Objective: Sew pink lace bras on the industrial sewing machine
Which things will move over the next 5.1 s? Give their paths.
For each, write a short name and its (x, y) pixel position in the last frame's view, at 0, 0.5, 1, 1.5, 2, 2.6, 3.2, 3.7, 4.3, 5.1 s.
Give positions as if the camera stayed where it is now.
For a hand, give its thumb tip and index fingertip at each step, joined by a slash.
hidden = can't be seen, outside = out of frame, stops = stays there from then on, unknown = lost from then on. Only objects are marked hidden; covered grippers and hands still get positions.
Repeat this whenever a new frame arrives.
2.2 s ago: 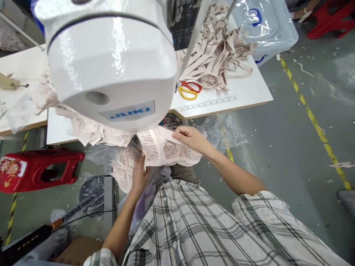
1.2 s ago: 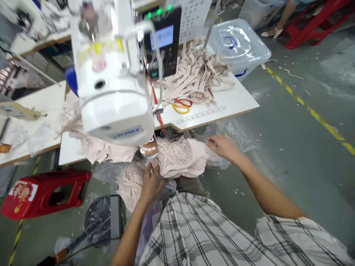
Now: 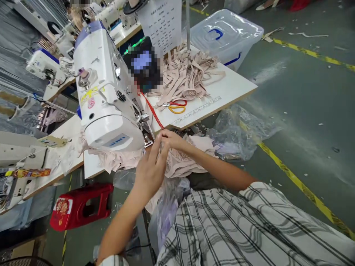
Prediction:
black thread snips on a red ribbon: hidden hidden (252, 126) (175, 159) (162, 156) (171, 149) (165, 144) (151, 146) (193, 138) (169, 147)
left hand: (159, 159)/(168, 145) (152, 158)/(154, 155) (151, 154)/(152, 153) (149, 152)/(149, 152) (154, 157)/(155, 158) (145, 145)/(142, 156) (146, 144)/(145, 153) (145, 145)/(145, 152) (155, 155)/(155, 154) (155, 151)/(156, 158)

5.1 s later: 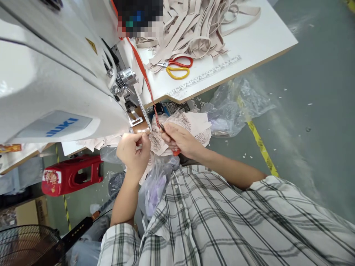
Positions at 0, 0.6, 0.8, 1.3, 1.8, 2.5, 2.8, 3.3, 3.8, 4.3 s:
pink lace bra: (187, 127) (187, 127) (187, 127) (187, 127) (187, 127) (187, 127) (187, 127) (187, 127) (187, 127) (174, 133)
black thread snips on a red ribbon: (161, 128) (163, 112) stops
left hand: (142, 134)/(144, 142) (133, 128)/(135, 135) (132, 128)/(135, 138) (132, 129)/(135, 141) (133, 127)/(135, 141) (133, 126)/(136, 137) (134, 124)/(135, 132) (136, 127)/(132, 131) (142, 156)/(140, 149) (164, 152)/(166, 149)
right hand: (163, 126)/(161, 135) (201, 112)/(203, 101) (196, 112)/(197, 102) (196, 115)/(195, 107) (195, 117)/(194, 110) (195, 118)/(193, 111) (175, 117)/(170, 113) (138, 120)/(135, 123) (166, 109)/(164, 107) (185, 116)/(185, 116)

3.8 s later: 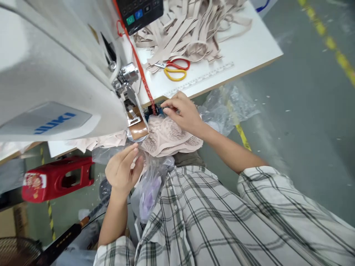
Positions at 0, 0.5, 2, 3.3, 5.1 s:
pink lace bra: (169, 135) (171, 134) (141, 144) (168, 135) (182, 129)
left hand: (139, 158)/(138, 150) (161, 153)/(163, 150) (121, 131)/(118, 132) (151, 156)/(150, 144) (129, 173)/(133, 176)
right hand: (164, 110)/(161, 107) (182, 118)/(181, 117) (133, 127)/(149, 128) (188, 113)/(197, 118) (151, 219)/(148, 207)

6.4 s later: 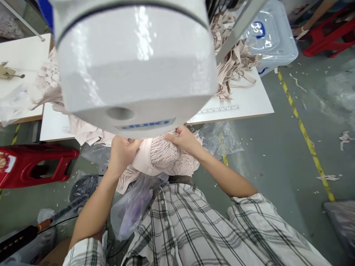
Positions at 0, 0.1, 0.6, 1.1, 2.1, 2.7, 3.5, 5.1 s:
pink lace bra: (155, 154) (152, 154) (159, 154) (163, 160) (173, 162) (173, 167) (160, 169) (152, 150)
left hand: (139, 140)/(125, 150) (138, 140)/(124, 150) (137, 137)/(127, 146) (194, 208)/(203, 185) (165, 162)/(162, 173) (169, 166)/(165, 178) (158, 158)/(137, 167) (139, 128)/(129, 133)
right hand: (161, 138)/(160, 132) (165, 160)/(157, 147) (180, 160)/(176, 164) unknown

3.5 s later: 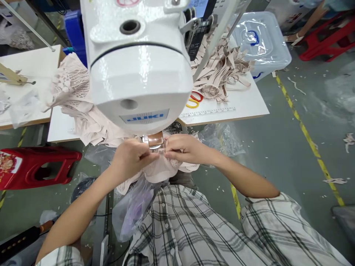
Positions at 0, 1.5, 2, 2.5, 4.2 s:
pink lace bra: (160, 164) (153, 148) (159, 144) (170, 173) (166, 151)
left hand: (158, 154)/(139, 162) (141, 127)/(131, 132) (129, 133)/(128, 130) (169, 166)/(160, 164) (150, 162)/(151, 151)
right hand: (165, 155)/(171, 159) (175, 140)/(166, 137) (186, 130)/(183, 129) (162, 163)/(164, 169) (175, 142)/(181, 148)

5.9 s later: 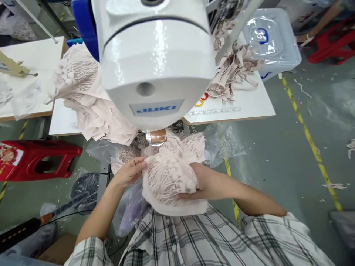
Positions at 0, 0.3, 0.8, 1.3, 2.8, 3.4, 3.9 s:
pink lace bra: (169, 182) (186, 173) (171, 165) (160, 147) (176, 156) (161, 146) (161, 144)
left hand: (149, 162)/(149, 169) (173, 160)/(165, 167) (168, 149)/(157, 160) (147, 134)/(139, 138) (196, 196)/(190, 177) (150, 130)/(143, 130) (147, 126)/(138, 129)
right hand: (173, 198)/(171, 190) (198, 187)/(194, 180) (167, 150)/(170, 152) (160, 131)/(170, 133) (188, 185)/(186, 196) (164, 132)/(172, 134) (165, 130)/(168, 128)

